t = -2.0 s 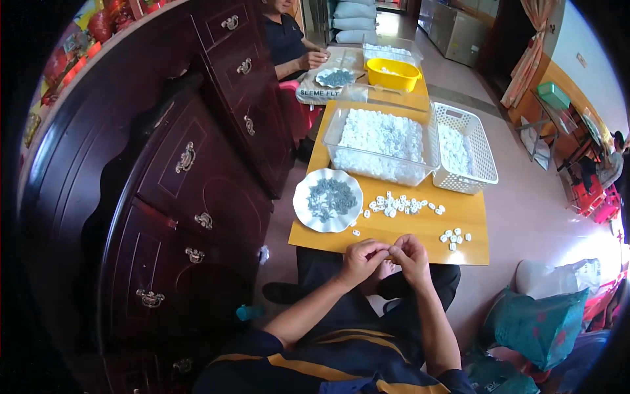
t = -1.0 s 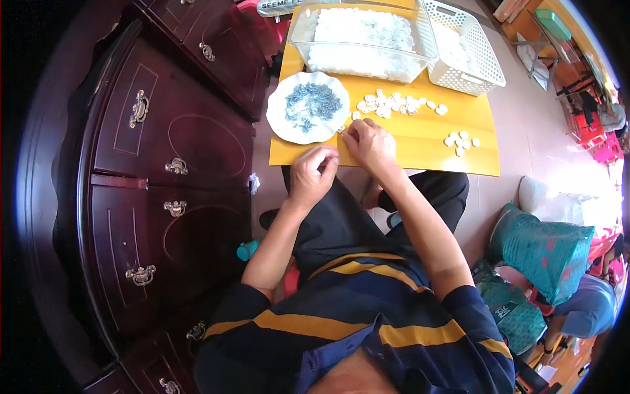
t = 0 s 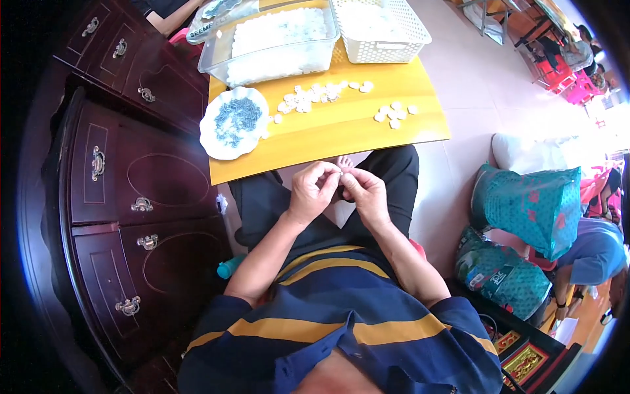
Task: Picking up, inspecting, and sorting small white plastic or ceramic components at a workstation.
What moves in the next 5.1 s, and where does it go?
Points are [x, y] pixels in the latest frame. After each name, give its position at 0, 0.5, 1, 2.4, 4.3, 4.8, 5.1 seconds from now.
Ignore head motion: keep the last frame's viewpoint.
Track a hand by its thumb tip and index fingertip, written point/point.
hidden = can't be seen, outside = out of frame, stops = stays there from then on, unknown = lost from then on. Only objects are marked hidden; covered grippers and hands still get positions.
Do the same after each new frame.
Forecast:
small white plastic component: [342, 174] [361, 165] [359, 168] [363, 164] [356, 163] stops
left hand: [337, 174]/[337, 172] [345, 165]/[346, 164] [343, 165]/[344, 166] [300, 131]/[292, 113] [318, 139]/[314, 137] [334, 158]/[337, 151] [331, 155]/[332, 144]
right hand: [345, 177]/[339, 173] [359, 164]/[353, 164] [356, 165]/[352, 167] [361, 160]/[356, 161] [359, 162]/[356, 163] stops

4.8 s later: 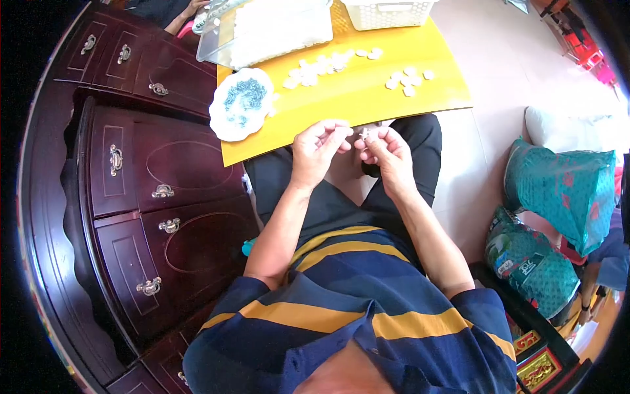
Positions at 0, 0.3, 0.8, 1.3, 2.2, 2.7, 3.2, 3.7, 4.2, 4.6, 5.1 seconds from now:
small white plastic component: [364, 135] [363, 135] [364, 137] [360, 138] [362, 143] [385, 125] [406, 108] [426, 93] [416, 91] stops
small white slotted cap: hidden hidden [352, 133] [357, 135] [361, 142] [384, 124] [406, 107] [426, 93] [416, 91] stops
left hand: [343, 132]/[346, 124] [338, 129]/[340, 118] [350, 138]/[350, 127] [352, 139]/[355, 132] [362, 148]/[363, 132] [363, 146]/[365, 135] [372, 132]/[369, 112] [348, 88]/[343, 65] [351, 92]/[346, 75] [347, 120]/[341, 110] [339, 144]/[335, 141]
right hand: [371, 136]/[368, 137] [369, 137]/[365, 136] [367, 138]/[364, 137] [364, 139]/[360, 139] [372, 140]/[365, 139] [373, 141]/[366, 141] [389, 130]/[381, 132] [435, 88]/[436, 93] [419, 72]/[423, 74] [359, 63]/[362, 62] [290, 105]/[295, 97]

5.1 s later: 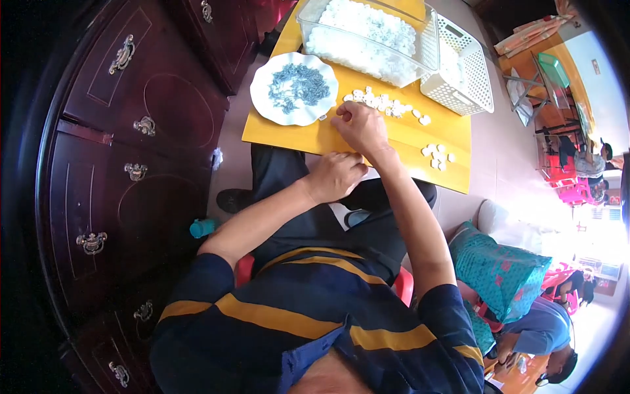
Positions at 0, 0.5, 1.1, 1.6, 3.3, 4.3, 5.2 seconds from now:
small white plastic component: [322, 117] hidden hidden [372, 192] [377, 197] [381, 192] [384, 191]
left hand: [362, 176]/[361, 172] [327, 193]/[324, 191] [325, 170]/[325, 171] [368, 182]/[368, 183] [374, 193]/[374, 194] [359, 134]/[365, 119] [364, 128]/[363, 120]
right hand: [336, 118]/[343, 113] [325, 115]/[332, 115] [347, 133]/[348, 133] [372, 192]/[367, 190] [376, 198]/[372, 200] [384, 192]/[378, 196] [386, 191]/[381, 195]

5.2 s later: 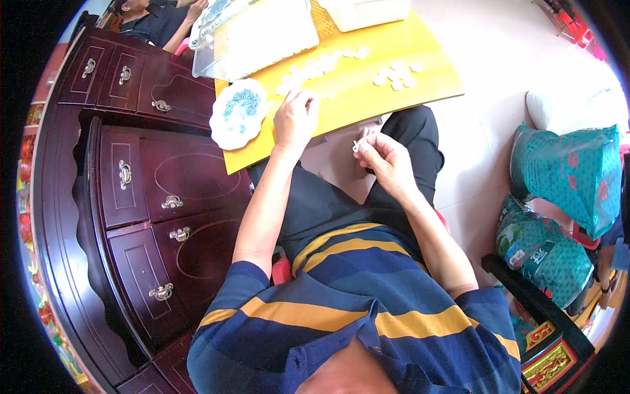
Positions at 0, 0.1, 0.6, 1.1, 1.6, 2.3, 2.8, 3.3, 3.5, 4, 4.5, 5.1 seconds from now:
small white slotted cap: [330, 96] [330, 96] [335, 108] [341, 123] [347, 139] [351, 143] [349, 145] [352, 149] [353, 150] [358, 145] stops
left hand: [315, 101]/[311, 95] [317, 100]/[313, 94] [334, 93]/[328, 92] [340, 125]/[341, 118] [345, 146]/[350, 135] [349, 151]/[354, 138] [348, 153]/[353, 141] [351, 157]/[356, 145] [353, 157]/[358, 144] [366, 154]/[365, 134] [362, 153]/[362, 137] [354, 151]/[361, 140]

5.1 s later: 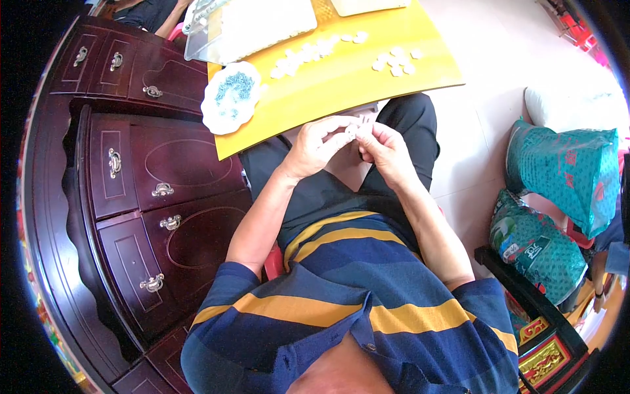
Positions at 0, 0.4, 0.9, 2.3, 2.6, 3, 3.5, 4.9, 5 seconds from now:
small white plastic component: [352, 133] [351, 138] [353, 137] [360, 138] [362, 134] [385, 109] [409, 82] hidden hidden
small white slotted cap: [350, 130] [350, 133] [352, 135] [360, 138] [362, 134] [385, 109] [409, 82] hidden hidden
left hand: [350, 137]/[357, 126] [348, 139]/[356, 130] [360, 146]/[357, 126] [362, 141]/[359, 133] [362, 138]/[361, 132] [368, 140]/[364, 119] [311, 105]/[287, 80] [314, 115]/[298, 94] [314, 115]/[299, 94]
right hand: [357, 132]/[357, 142] [356, 135]/[355, 144] [359, 135]/[356, 142] [365, 135]/[360, 140] [367, 135]/[363, 139] [375, 132]/[370, 134] [411, 77]/[413, 85] [341, 51]/[345, 49] [341, 51]/[345, 49]

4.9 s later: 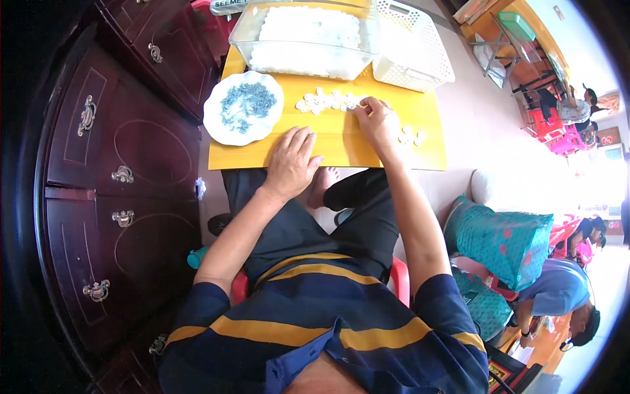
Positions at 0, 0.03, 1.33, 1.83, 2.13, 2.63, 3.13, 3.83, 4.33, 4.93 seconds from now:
small white plastic component: hidden hidden hidden [339, 136] [332, 135] [312, 135] [312, 135] [325, 158] [335, 176] hidden
left hand: [318, 158]/[312, 134] [319, 158]/[313, 134] [339, 132]/[341, 122] [334, 138]/[336, 135] [328, 136]/[327, 137] [304, 129]/[307, 139] [299, 149]/[301, 157] [298, 150]/[299, 157] [329, 171]/[328, 176] [338, 182]/[337, 187]
right hand: [361, 109]/[363, 108] [360, 109]/[362, 108] [349, 129]/[348, 136] [343, 135]/[342, 140] [337, 132]/[337, 133] [327, 128]/[331, 126] [341, 108]/[342, 107] [314, 136]/[319, 131] [347, 167]/[345, 165] [341, 189]/[342, 188]

